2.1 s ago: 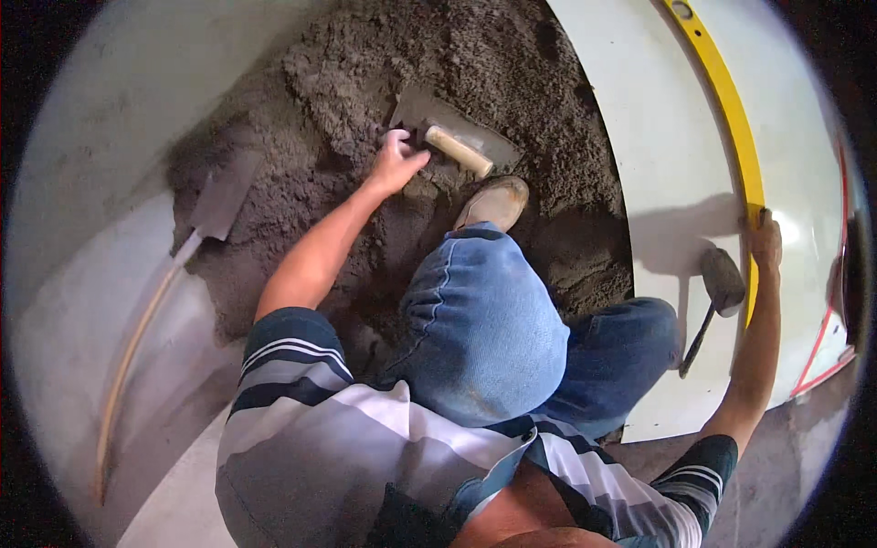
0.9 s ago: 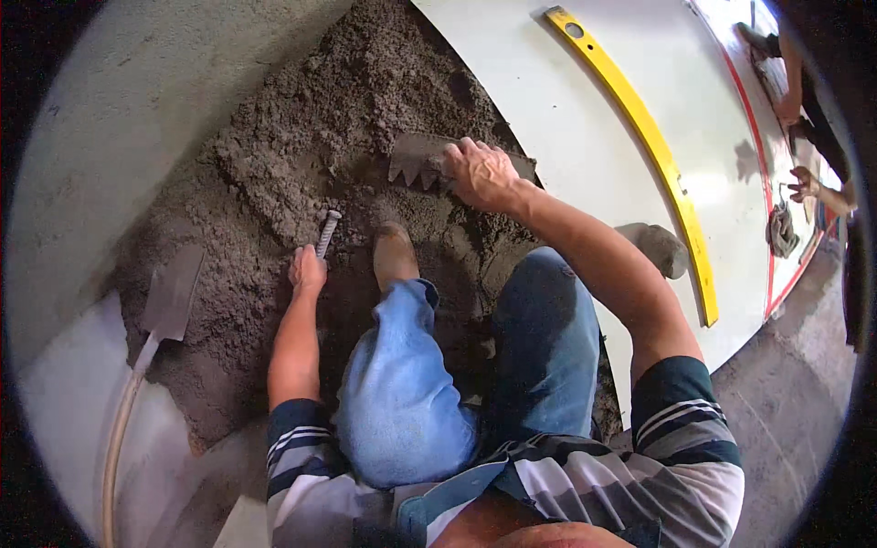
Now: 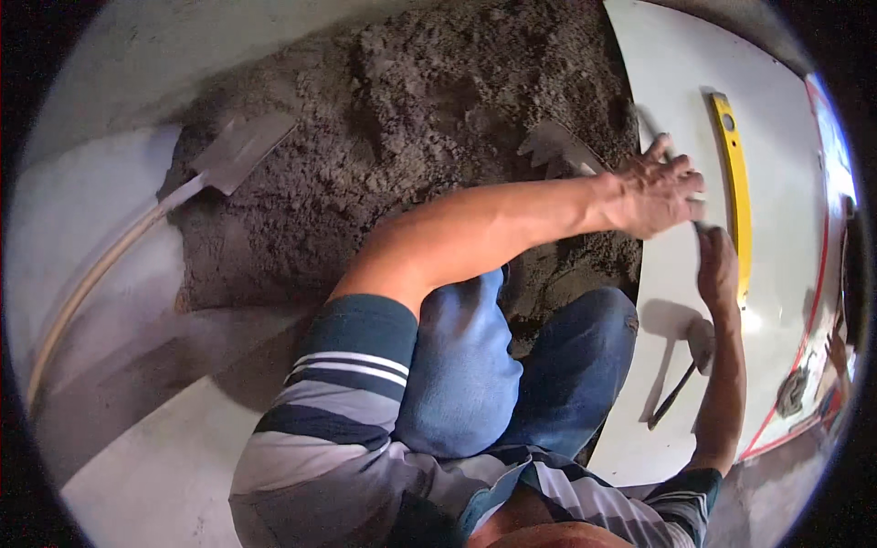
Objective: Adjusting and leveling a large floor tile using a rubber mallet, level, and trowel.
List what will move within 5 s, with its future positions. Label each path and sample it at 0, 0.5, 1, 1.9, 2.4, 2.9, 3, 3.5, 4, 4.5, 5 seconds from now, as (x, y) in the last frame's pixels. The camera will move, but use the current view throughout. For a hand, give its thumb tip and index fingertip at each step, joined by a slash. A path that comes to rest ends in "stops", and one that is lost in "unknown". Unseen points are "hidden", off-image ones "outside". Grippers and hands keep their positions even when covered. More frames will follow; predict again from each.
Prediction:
notched trowel with wooden handle: (569, 151) (569, 151) (569, 151) (574, 156) (600, 53) (605, 154) (598, 193) (592, 207) (588, 329) (574, 344) (579, 359)
narrow gray hand trowel: (696, 223) (788, 257) (773, 250) (770, 279) stops
left hand: (670, 206)/(694, 203) (443, 229)/(444, 216) (419, 217)/(416, 213) (465, 44)/(470, 32) unknown
right hand: (708, 239)/(711, 236) (776, 275)/(775, 290) (757, 290)/(760, 292) (593, 166)/(602, 168) (614, 58)/(627, 73) (619, 166)/(634, 177) (612, 200)/(625, 212) (590, 237)/(600, 243) (595, 326)/(605, 329) (567, 356)/(578, 355) (584, 357)/(588, 361)

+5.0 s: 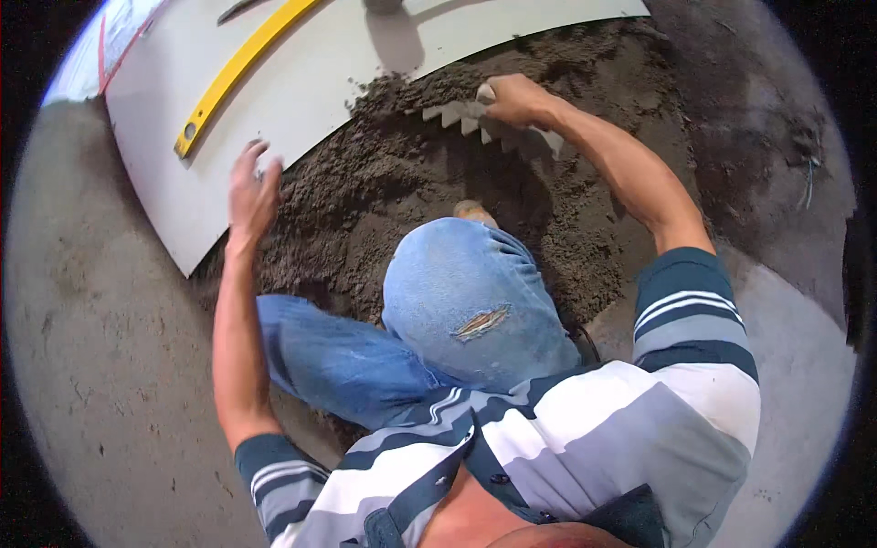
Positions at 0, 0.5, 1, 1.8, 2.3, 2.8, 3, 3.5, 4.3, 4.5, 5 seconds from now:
notched trowel with wooden handle: (486, 123) (511, 103) (507, 122) (528, 92) (583, 116) (359, 98) (458, 62) (508, 97) (612, 35) (627, 41) (646, 116)
left hand: (275, 160)/(264, 144) (403, 92)/(390, 61) (400, 105)/(391, 69) unknown
right hand: (487, 110)/(490, 99) (534, 105)/(539, 91) (518, 107)/(518, 100) (544, 80)/(547, 81) (613, 134)/(613, 116) (364, 88)/(379, 81) (477, 48)/(484, 47) (546, 90)/(546, 71) (631, 19)/(633, 20) (645, 23)/(650, 26) (650, 104)/(661, 103)

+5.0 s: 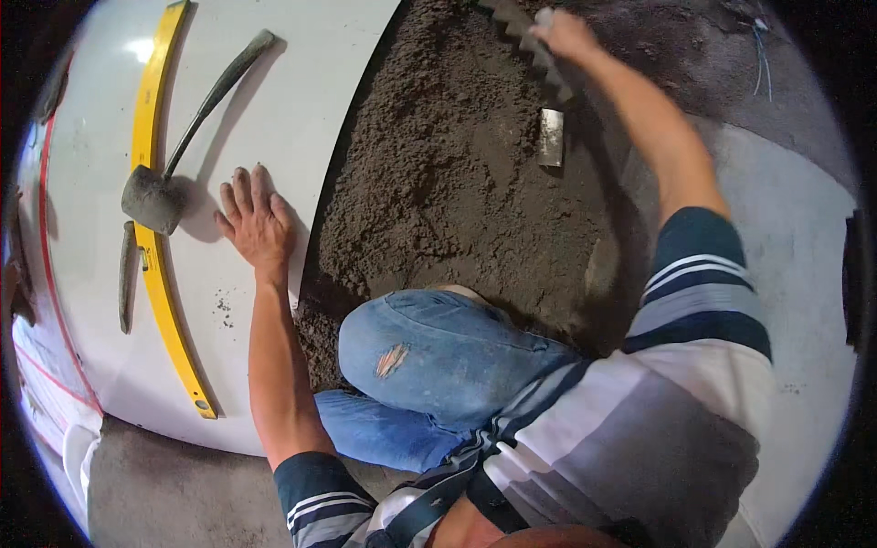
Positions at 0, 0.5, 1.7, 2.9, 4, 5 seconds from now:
notched trowel with wooden handle: (532, 41) (556, 74) hidden (534, 63) (468, 220) (419, 245)
small shiny cylindrical can: (551, 138) (552, 139) outside hidden hidden hidden
left hand: (274, 195)/(258, 166) (265, 197)/(249, 167) (291, 181)/(274, 152) unknown
right hand: (529, 31)/(540, 19) (557, 114)/(574, 110) outside (549, 87)/(556, 64) (496, 232)/(479, 205) (446, 230)/(424, 229)

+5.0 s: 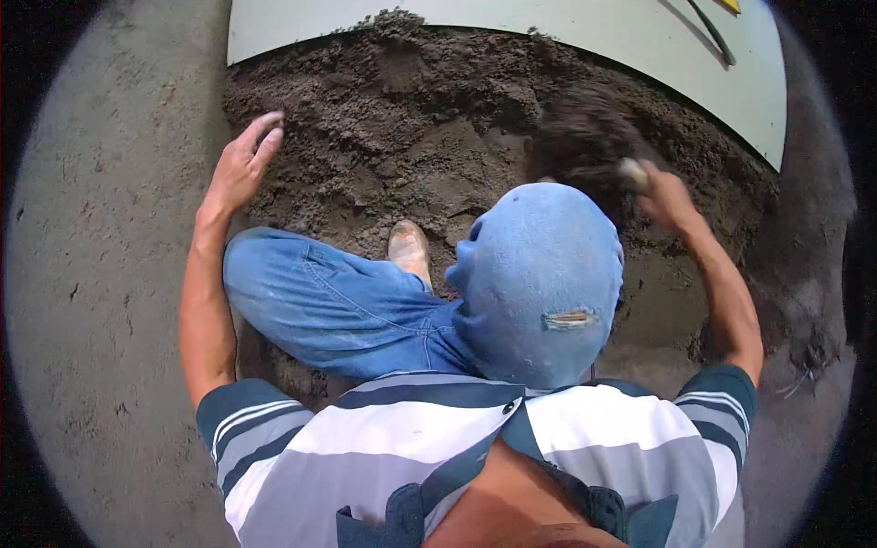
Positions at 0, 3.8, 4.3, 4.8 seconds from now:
notched trowel with wooden handle: (617, 171) (430, 33) outside outside
right hand: (643, 194)/(641, 173) (434, 52)/(443, 50) outside (334, 33)/(319, 35)

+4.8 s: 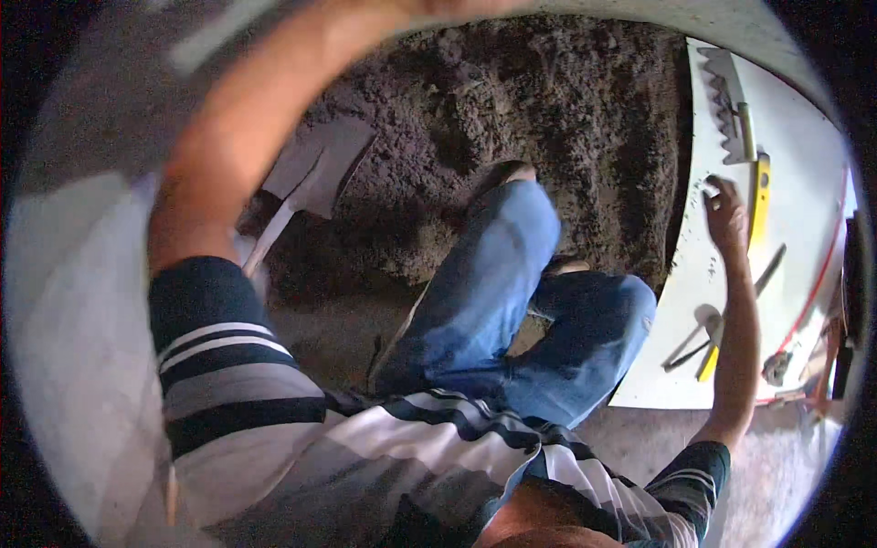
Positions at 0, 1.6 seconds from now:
left hand: outside (292, 87)/(307, 86)
right hand: (711, 192)/(713, 177) (656, 484)/(654, 479)

